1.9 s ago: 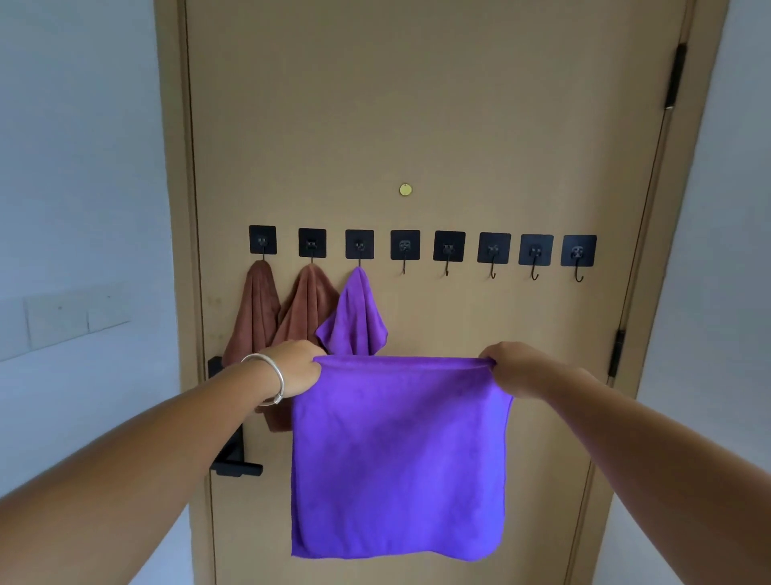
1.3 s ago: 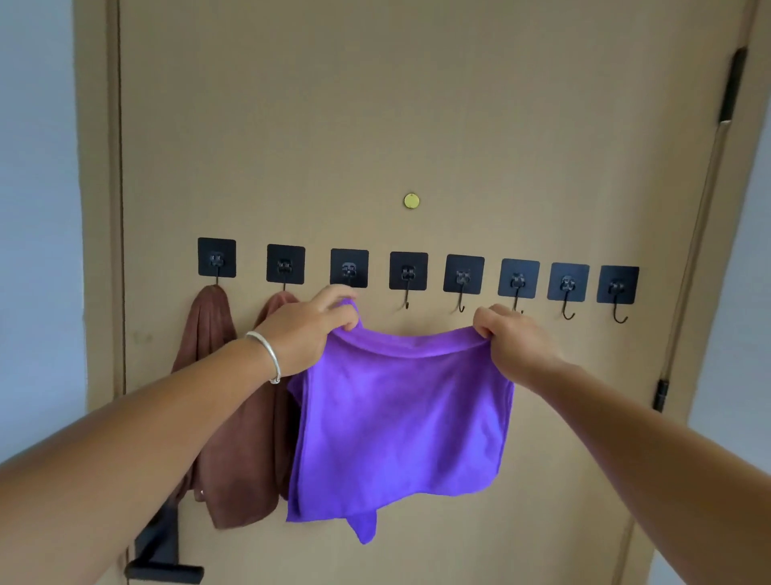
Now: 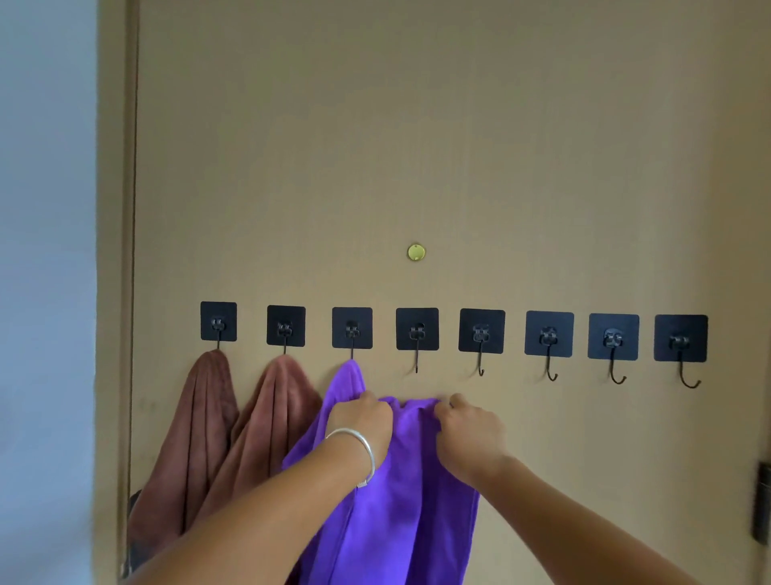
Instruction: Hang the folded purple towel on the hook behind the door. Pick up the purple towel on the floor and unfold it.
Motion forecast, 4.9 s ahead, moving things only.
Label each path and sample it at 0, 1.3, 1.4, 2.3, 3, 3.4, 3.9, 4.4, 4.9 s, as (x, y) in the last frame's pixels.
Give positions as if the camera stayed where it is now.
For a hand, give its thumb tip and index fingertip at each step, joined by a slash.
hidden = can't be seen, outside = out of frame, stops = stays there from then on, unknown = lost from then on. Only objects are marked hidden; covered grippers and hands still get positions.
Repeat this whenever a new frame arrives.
purple towel: (407, 495) (411, 479) (412, 485) (414, 434) hidden hidden hidden hidden hidden
left hand: (370, 423)/(378, 413) (390, 422)/(396, 406) (389, 425)/(399, 416) (709, 487)/(706, 455) unknown
right hand: (445, 424)/(439, 413) (439, 469)/(437, 459) (435, 456)/(426, 432) outside unknown

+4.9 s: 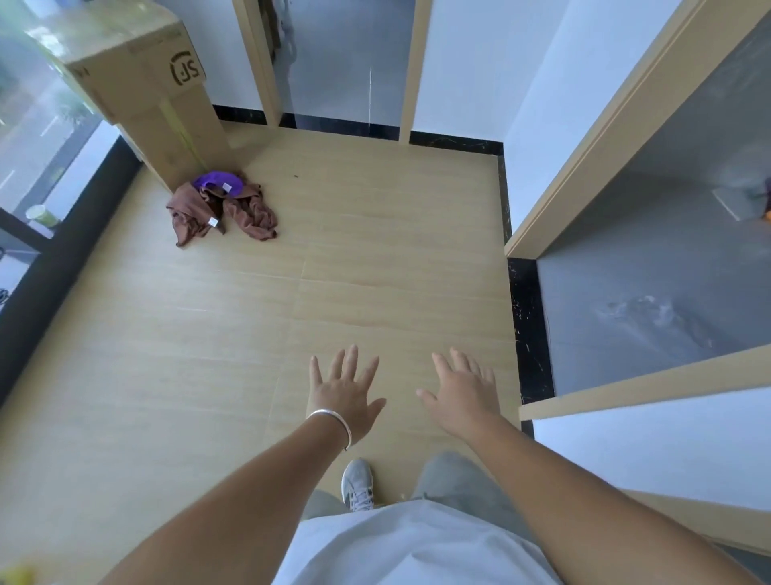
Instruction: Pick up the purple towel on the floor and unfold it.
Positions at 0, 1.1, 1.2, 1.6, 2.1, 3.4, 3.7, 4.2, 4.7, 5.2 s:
left hand: (385, 393)/(374, 350) (448, 170)/(437, 160) (446, 160)/(435, 154) (434, 98)/(423, 100) (401, 85)/(389, 92) (309, 82)/(301, 97) (288, 94)/(284, 108) (268, 134)/(263, 145) (249, 179)/(242, 184) (225, 196)/(216, 188)
right hand: (421, 385)/(436, 349) (493, 171)/(495, 170) (493, 161)/(494, 161) (494, 93)/(495, 100) (450, 64)/(455, 64) (319, 34)/(321, 43) (292, 47)/(295, 56) (277, 100)/(278, 107) (264, 164)/(259, 167) (241, 190)/(232, 190)

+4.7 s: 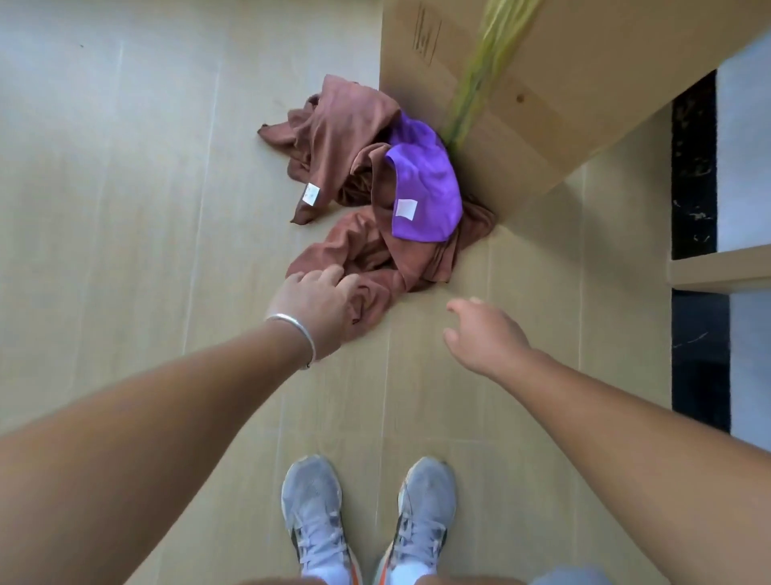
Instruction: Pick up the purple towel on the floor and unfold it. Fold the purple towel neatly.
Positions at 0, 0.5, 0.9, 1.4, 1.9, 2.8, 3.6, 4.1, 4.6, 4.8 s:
purple towel: (423, 183) (424, 178) (415, 180) (333, 71) hidden hidden hidden hidden outside outside
left hand: (358, 303)/(359, 272) (387, 210)/(407, 182) (382, 189)/(380, 189) (184, 19)/(230, 57) unknown
right hand: (449, 328)/(450, 306) (424, 242)/(424, 218) (438, 220)/(440, 220) outside/(343, 21) unknown

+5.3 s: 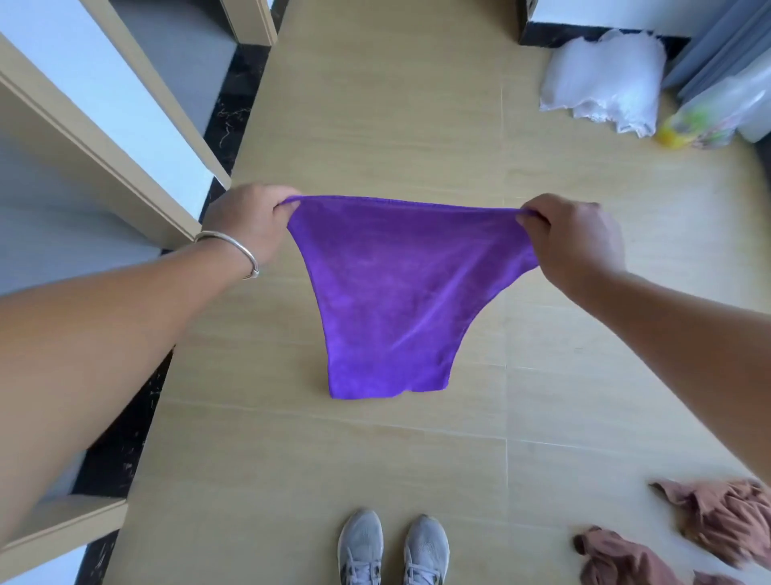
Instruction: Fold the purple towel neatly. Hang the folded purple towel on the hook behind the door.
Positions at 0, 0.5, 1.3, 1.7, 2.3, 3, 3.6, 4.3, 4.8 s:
purple towel: (395, 287) (394, 304) (396, 406) (395, 386) (395, 347) (394, 343) (400, 352) (456, 263) hidden
left hand: (292, 194)/(305, 197) (276, 344)/(298, 330) (319, 427)/(320, 429) (342, 322)/(335, 314) (375, 366)/(371, 344) (350, 387)/(359, 369) (346, 363)/(344, 360) (250, 229)/(241, 230) unknown
right hand: (527, 207)/(526, 210) (510, 338)/(520, 344) (471, 437)/(470, 441) (450, 326)/(450, 315) (415, 363)/(417, 340) (437, 388)/(428, 371) (456, 363)/(454, 360) (696, 189)/(643, 181) unknown

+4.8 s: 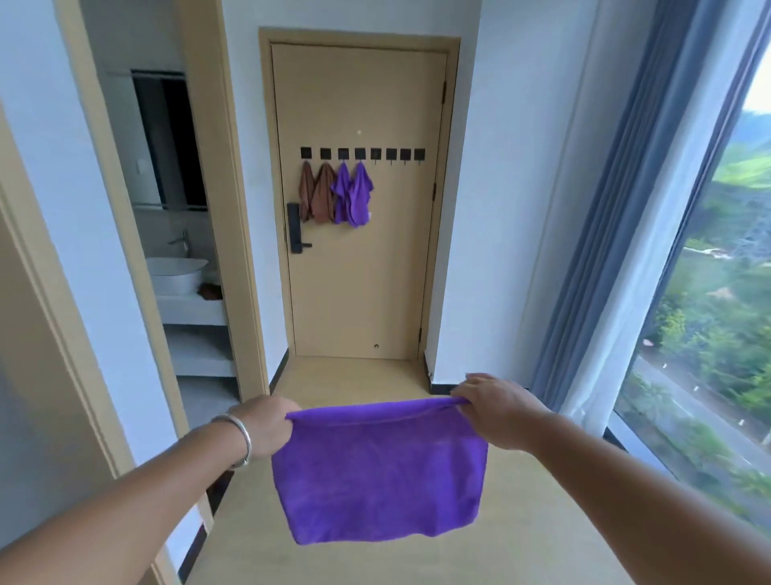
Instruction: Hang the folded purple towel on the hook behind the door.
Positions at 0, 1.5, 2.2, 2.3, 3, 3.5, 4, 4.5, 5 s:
purple towel: (381, 470) (396, 326) (361, 254) (363, 257) (392, 225) (385, 225) (375, 204) (382, 209) (377, 199)
left hand: (283, 420)/(289, 436) (286, 225)/(293, 238) (291, 204)/(297, 209) (298, 202)/(304, 207) (340, 190)/(344, 194) (344, 186)/(346, 190) (341, 180)/(342, 183) (351, 179)/(350, 181) (351, 178)/(351, 182)
right hand: (457, 396)/(453, 404) (483, 212)/(472, 204) (418, 198)/(416, 197) (419, 199)/(416, 196) (431, 187)/(427, 188) (418, 182)/(416, 183) (404, 177)/(403, 177) stops

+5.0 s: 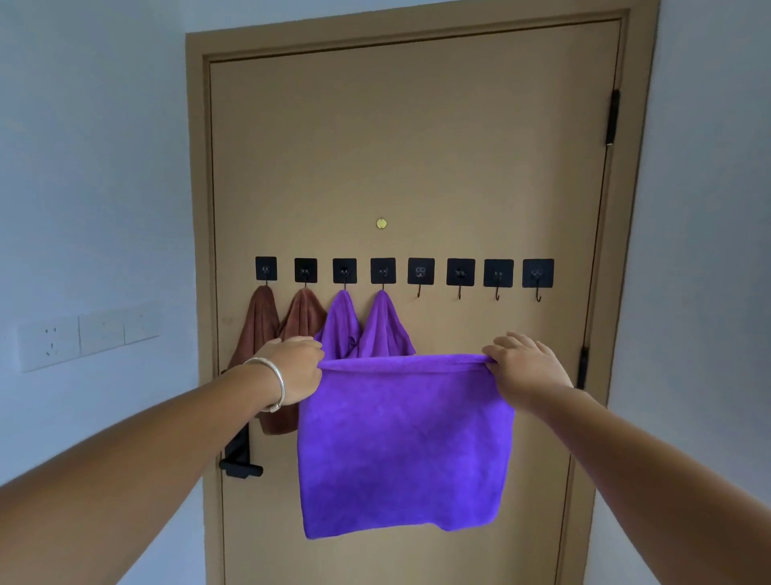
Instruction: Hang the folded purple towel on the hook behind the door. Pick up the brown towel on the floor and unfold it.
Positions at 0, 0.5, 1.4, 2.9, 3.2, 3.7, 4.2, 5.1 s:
purple towel: (405, 443) (398, 382) (419, 342) (415, 325) (415, 325) hidden hidden hidden
left hand: (313, 363)/(317, 371) (338, 310)/(363, 294) (388, 293)/(390, 292) (474, 314)/(482, 307) (523, 324)/(534, 305) (633, 381)/(658, 348) outside unknown
right hand: (489, 356)/(481, 349) (475, 308)/(469, 312) (441, 291)/(450, 291) (517, 320)/(519, 311) (582, 336)/(586, 320) (751, 442)/outside unknown

